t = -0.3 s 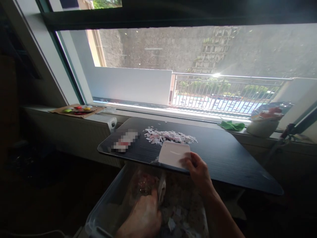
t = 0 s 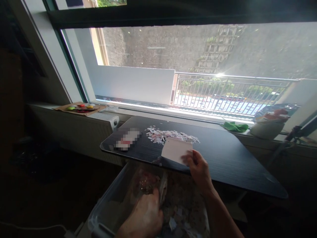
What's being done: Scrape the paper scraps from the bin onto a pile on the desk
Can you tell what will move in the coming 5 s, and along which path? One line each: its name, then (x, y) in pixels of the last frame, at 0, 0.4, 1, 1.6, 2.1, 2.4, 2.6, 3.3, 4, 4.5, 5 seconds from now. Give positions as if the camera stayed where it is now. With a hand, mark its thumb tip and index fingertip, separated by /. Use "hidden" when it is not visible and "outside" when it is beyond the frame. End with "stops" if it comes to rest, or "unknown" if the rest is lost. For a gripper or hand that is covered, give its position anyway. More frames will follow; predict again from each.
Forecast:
white plastic scraper: (177, 151) (179, 155) (174, 154) (199, 140) (191, 140) (188, 141) (190, 141) (190, 140) (194, 145) (193, 146) (195, 149)
clear plastic bin: (129, 200) (129, 200) (129, 200) (128, 198) (131, 194) (131, 194) (130, 194) (129, 195) (123, 195) (116, 201) (119, 195)
left hand: (158, 210)/(157, 192) (156, 211)/(158, 195) (156, 211)/(160, 197) (156, 211)/(156, 192) (155, 209)/(155, 193) (155, 209)/(155, 194) (154, 209)/(154, 194) (154, 209)/(155, 196) (148, 205)/(151, 195) (147, 200)/(148, 195) (146, 203)/(147, 193)
right hand: (187, 156)/(187, 152) (190, 160)/(189, 155) (185, 159)/(184, 154) (205, 146)/(208, 141) (200, 144)/(201, 139) (198, 145)/(198, 139) (200, 146)/(200, 140) (202, 146)/(202, 140) (205, 149)/(205, 145) (203, 150)/(204, 147) (205, 152)/(207, 148)

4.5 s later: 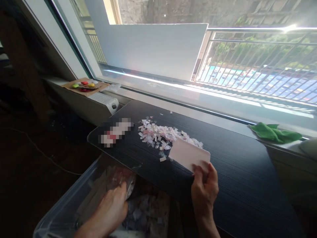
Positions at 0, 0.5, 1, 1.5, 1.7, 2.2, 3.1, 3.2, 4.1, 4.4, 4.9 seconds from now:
white plastic scraper: (190, 155) (189, 163) (190, 165) (181, 169) (179, 169) (191, 158) (178, 150) (180, 149) (178, 151) (181, 161) (185, 166)
clear plastic bin: (89, 198) (99, 188) (100, 194) (98, 192) (99, 192) (105, 193) stops
small white paper scrap: (163, 159) (164, 164) (163, 174) (155, 182) hidden hidden hidden hidden hidden hidden hidden
small white paper scrap: hidden hidden hidden hidden hidden hidden hidden hidden hidden (162, 166) (162, 176)
left hand: (121, 203)/(126, 193) (121, 202)/(129, 189) (125, 203)/(128, 196) (124, 201)/(128, 195) (125, 201)/(129, 194) (130, 202)/(134, 198) stops
right hand: (199, 167)/(205, 161) (200, 173)/(206, 166) (201, 175)/(204, 164) (194, 178)/(196, 168) (194, 178)/(196, 169) (201, 169)/(208, 161) (190, 161)/(195, 152) (189, 161)/(195, 151) (186, 162)/(192, 153) (191, 171)/(196, 160) (196, 176)/(201, 167)

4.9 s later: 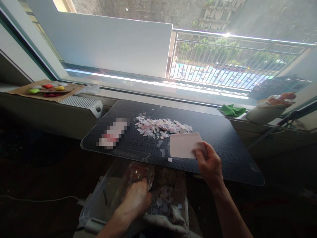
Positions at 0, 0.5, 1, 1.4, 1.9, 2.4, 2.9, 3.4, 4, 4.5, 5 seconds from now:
white plastic scraper: (186, 145) (186, 145) (181, 151) (186, 146) (180, 139) (183, 150) (180, 151) (175, 157) (191, 144) (171, 147) (165, 151)
small white paper scrap: (170, 159) (170, 159) (167, 166) hidden hidden hidden hidden hidden hidden hidden hidden
right hand: (197, 149)/(197, 142) (196, 149)/(197, 143) (192, 152)/(191, 146) (195, 152)/(196, 146) (185, 148)/(188, 144) (188, 160)/(192, 155) (186, 163)/(188, 158) (179, 171)/(179, 165) (196, 154)/(196, 151) (178, 158)/(175, 151) (172, 162)/(169, 156)

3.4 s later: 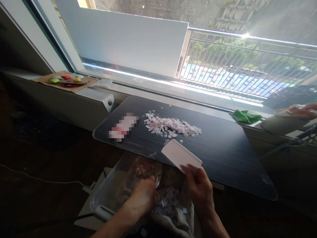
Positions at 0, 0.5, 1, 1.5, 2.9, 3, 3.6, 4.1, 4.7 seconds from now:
white plastic scraper: (181, 157) (199, 146) (178, 147) (172, 150) (153, 162) (158, 161) (158, 165) (191, 134) (193, 142)
clear plastic bin: (126, 187) (124, 185) (125, 185) (125, 185) (126, 185) (126, 185) (126, 186) (121, 185) (115, 189)
left hand: (152, 193)/(152, 186) (149, 190)/(151, 186) (150, 192)/(151, 182) (149, 193)/(151, 183) (151, 191)/(152, 184) (152, 191)/(152, 184) (151, 191)/(152, 184) (148, 192)/(149, 185) (142, 191)/(144, 185)
right hand: (185, 171)/(185, 166) (203, 157)/(203, 154) (184, 159)/(182, 151) (179, 162)/(176, 155) (168, 170)/(161, 164) (171, 170)/(165, 163) (171, 173)/(164, 167) (197, 145)/(198, 140) (203, 150)/(204, 139)

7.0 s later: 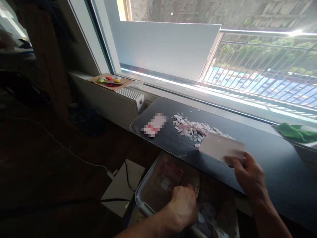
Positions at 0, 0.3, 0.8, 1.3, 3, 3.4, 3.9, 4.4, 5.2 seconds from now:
white plastic scraper: (222, 149) (223, 148) (219, 148) (215, 147) (213, 148) (214, 150) (216, 151) (216, 159) (240, 155)
clear plastic bin: (164, 185) (164, 187) (167, 188) (167, 189) (168, 190) (166, 185) (166, 182) (162, 182) (150, 184)
left hand: (191, 207)/(190, 193) (194, 209)/(192, 193) (199, 217)/(193, 187) (201, 215)/(195, 188) (200, 218)/(195, 191) (196, 214)/(192, 195) (193, 209)/(188, 195) (183, 208)/(181, 191) (176, 200)/(176, 187)

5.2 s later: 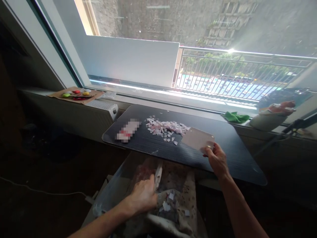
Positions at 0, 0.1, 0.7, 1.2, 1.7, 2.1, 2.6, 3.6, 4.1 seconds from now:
white plastic scraper: (198, 140) (195, 139) (188, 141) (186, 147) (191, 138) (187, 137) (188, 138) (191, 140) (191, 142)
clear plastic bin: (128, 186) (125, 184) (123, 181) (123, 181) (125, 181) stops
left hand: (153, 193)/(154, 182) (150, 191)/(152, 178) (147, 182)/(148, 168) (147, 180)/(149, 168) (149, 181)/(151, 167) (151, 182)/(153, 171) (151, 183)/(152, 173) stops
right hand: (203, 146)/(204, 142) (203, 145)/(203, 141) (196, 144)/(194, 140) (195, 150)/(193, 146) (199, 143)/(198, 139) (196, 140)/(194, 137) (197, 141)/(195, 137) (201, 143)/(198, 140) (199, 145)/(198, 142)

